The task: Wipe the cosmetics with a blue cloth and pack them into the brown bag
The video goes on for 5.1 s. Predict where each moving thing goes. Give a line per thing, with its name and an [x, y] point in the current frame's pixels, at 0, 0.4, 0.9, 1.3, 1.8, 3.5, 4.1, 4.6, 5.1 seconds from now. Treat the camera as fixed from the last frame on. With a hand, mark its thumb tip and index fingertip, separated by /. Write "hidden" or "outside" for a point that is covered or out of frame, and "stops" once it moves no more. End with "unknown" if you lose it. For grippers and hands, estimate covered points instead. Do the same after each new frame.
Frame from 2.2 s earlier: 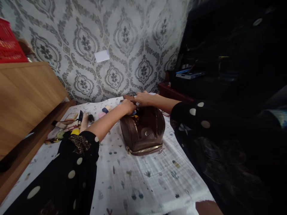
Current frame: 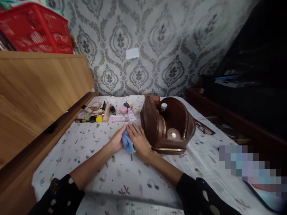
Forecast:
blue cloth: [128, 142] [127, 145] [126, 147] [123, 141] [124, 142] hidden [80, 128] [83, 127] [83, 126]
left hand: [128, 123]/[131, 127] [128, 128]/[130, 131] [129, 127]/[130, 136] [125, 124]/[127, 130] [127, 126]/[126, 132] unknown
right hand: [129, 136]/[124, 128] [129, 134]/[125, 139] [128, 135]/[127, 135] [125, 135]/[124, 133] [125, 135]/[125, 135] [127, 136]/[125, 139] stops

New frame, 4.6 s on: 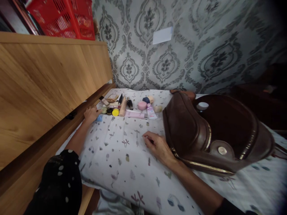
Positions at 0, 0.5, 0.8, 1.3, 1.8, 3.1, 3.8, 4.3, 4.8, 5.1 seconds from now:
blue cloth: [99, 118] [99, 117] [96, 114] [94, 111] [92, 120] [116, 131] [141, 140] [143, 141] [134, 132] [132, 132]
round pink compact: [95, 109] [93, 107] [93, 106] [91, 101] [91, 108] [134, 140] [142, 145] [145, 143] [138, 142] [138, 141]
left hand: [101, 110]/[97, 110] [100, 108]/[98, 108] [93, 103]/[94, 106] [89, 99]/[89, 103] [90, 106]/[89, 110] [141, 125]/[136, 131] [140, 146]/[148, 132] [145, 146]/[149, 145] [139, 132]/[134, 133] [139, 133]/[132, 135]
right hand: [144, 138]/[142, 140] [144, 138]/[142, 140] [144, 138]/[142, 140] [144, 138]/[141, 140] [144, 138]/[142, 141] [135, 149]/[137, 134] [136, 152]/[142, 134] [136, 151]/[144, 123] [136, 153]/[140, 127] [136, 152]/[139, 128]

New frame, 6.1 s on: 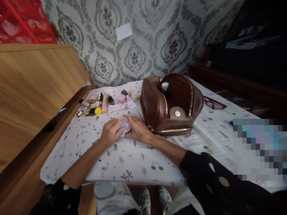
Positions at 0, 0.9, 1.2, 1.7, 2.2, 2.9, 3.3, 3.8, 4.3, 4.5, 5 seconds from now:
blue cloth: [123, 128] [114, 127] [115, 126] [122, 121] [116, 119] [145, 93] [157, 102] [155, 102] stops
round pink compact: [127, 128] [122, 122] [120, 125] [127, 119] [123, 117] [165, 85] [170, 90] [173, 94] hidden hidden hidden
left hand: [125, 126]/[125, 126] [112, 114]/[115, 117] [110, 115]/[115, 115] [128, 128]/[126, 111] [125, 125]/[119, 109] [162, 102]/[147, 80] [163, 103]/[165, 96] [158, 105]/[162, 95] stops
right hand: [124, 135]/[123, 116] [121, 129]/[122, 115] [121, 129]/[121, 116] [127, 116]/[123, 118] [126, 115]/[121, 119] [156, 101]/[155, 80] unknown

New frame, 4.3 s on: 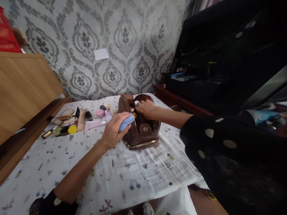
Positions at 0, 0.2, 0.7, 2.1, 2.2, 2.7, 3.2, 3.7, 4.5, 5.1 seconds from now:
blue cloth: [127, 121] [127, 122] [127, 122] [127, 122] [127, 122] [127, 122] [120, 125] [99, 138] [101, 140] [97, 138]
left hand: [130, 125]/[132, 116] [130, 125]/[132, 116] [130, 125]/[131, 116] [130, 125]/[132, 117] [130, 125]/[132, 117] [130, 126]/[131, 116] [122, 128]/[124, 120] [101, 138]/[103, 134] [102, 141]/[104, 137] [99, 138]/[101, 135]
right hand: [141, 112]/[138, 110] [142, 112]/[139, 113] [137, 110]/[136, 110] [138, 109]/[136, 108] [138, 108]/[136, 107] [134, 96]/[131, 97] [142, 111]/[140, 113] [140, 113]/[138, 112] [137, 114]/[137, 112] [130, 109]/[125, 105]

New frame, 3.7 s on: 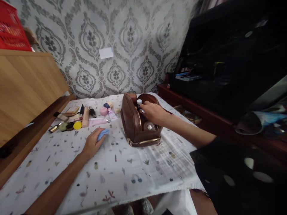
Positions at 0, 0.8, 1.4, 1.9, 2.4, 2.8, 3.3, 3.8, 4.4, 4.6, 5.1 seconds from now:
blue cloth: [103, 134] [104, 136] [101, 133] [98, 141] [101, 143] [95, 138] [92, 135] stops
left hand: [105, 134]/[107, 131] [106, 136]/[108, 134] [103, 134]/[105, 132] [99, 130]/[104, 132] [103, 131]/[103, 138] [96, 127]/[96, 130] [94, 126]/[94, 129] [95, 127]/[95, 130] stops
right hand: [143, 111]/[141, 110] [140, 112]/[140, 110] [134, 107]/[129, 103] [102, 136]/[95, 129] [104, 134]/[103, 132] [103, 135]/[102, 132] [101, 136]/[98, 133] [140, 108]/[141, 109] [143, 112]/[140, 107] [143, 115]/[138, 113] unknown

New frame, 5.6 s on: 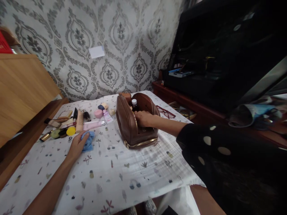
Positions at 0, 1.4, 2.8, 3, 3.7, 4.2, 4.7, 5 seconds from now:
blue cloth: [87, 142] [88, 141] [88, 119] [86, 125] [96, 138] [92, 140] [89, 148] [89, 142]
dark perfume bottle with silver cap: [87, 116] [87, 116] [90, 110] [90, 112] [103, 134] [101, 137] [98, 134] [97, 134]
left hand: [90, 133]/[90, 135] [89, 132]/[90, 136] [90, 116]/[88, 111] [90, 122]/[87, 116] [96, 138]/[97, 132] [98, 145]/[93, 142] [91, 136]/[89, 147] [86, 134]/[92, 137]

